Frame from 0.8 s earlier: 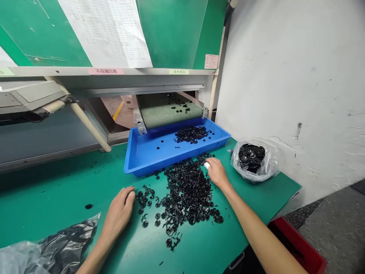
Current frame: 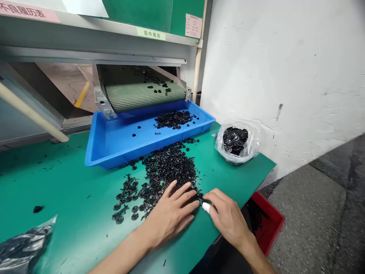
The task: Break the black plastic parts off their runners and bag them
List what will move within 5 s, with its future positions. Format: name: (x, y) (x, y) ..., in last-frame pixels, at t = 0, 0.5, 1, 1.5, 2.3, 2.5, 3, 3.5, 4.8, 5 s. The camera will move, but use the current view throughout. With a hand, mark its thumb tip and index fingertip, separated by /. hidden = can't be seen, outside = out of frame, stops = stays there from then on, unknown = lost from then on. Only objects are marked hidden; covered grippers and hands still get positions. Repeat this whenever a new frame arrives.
small round black plastic part: (205, 202) (199, 213) (192, 216) (191, 212) (191, 215) (193, 214) (191, 214) (191, 216) (191, 221) (191, 221)
left hand: (190, 214)/(200, 205) (188, 213)/(194, 205) (191, 214)/(192, 214) (192, 213)/(190, 215) (192, 217)/(189, 220) (191, 215)/(191, 223) (192, 217)/(192, 215) (192, 220)/(189, 219) (193, 224)/(194, 223) (193, 224)/(194, 223)
right hand: (212, 204)/(203, 202) (204, 218)/(197, 213) (198, 219)/(191, 216) (197, 218)/(190, 214) (196, 220)/(191, 214) (199, 217)/(191, 212) (197, 217)/(191, 213) (197, 221)/(189, 217) (195, 225)/(192, 224) (194, 225)/(191, 223)

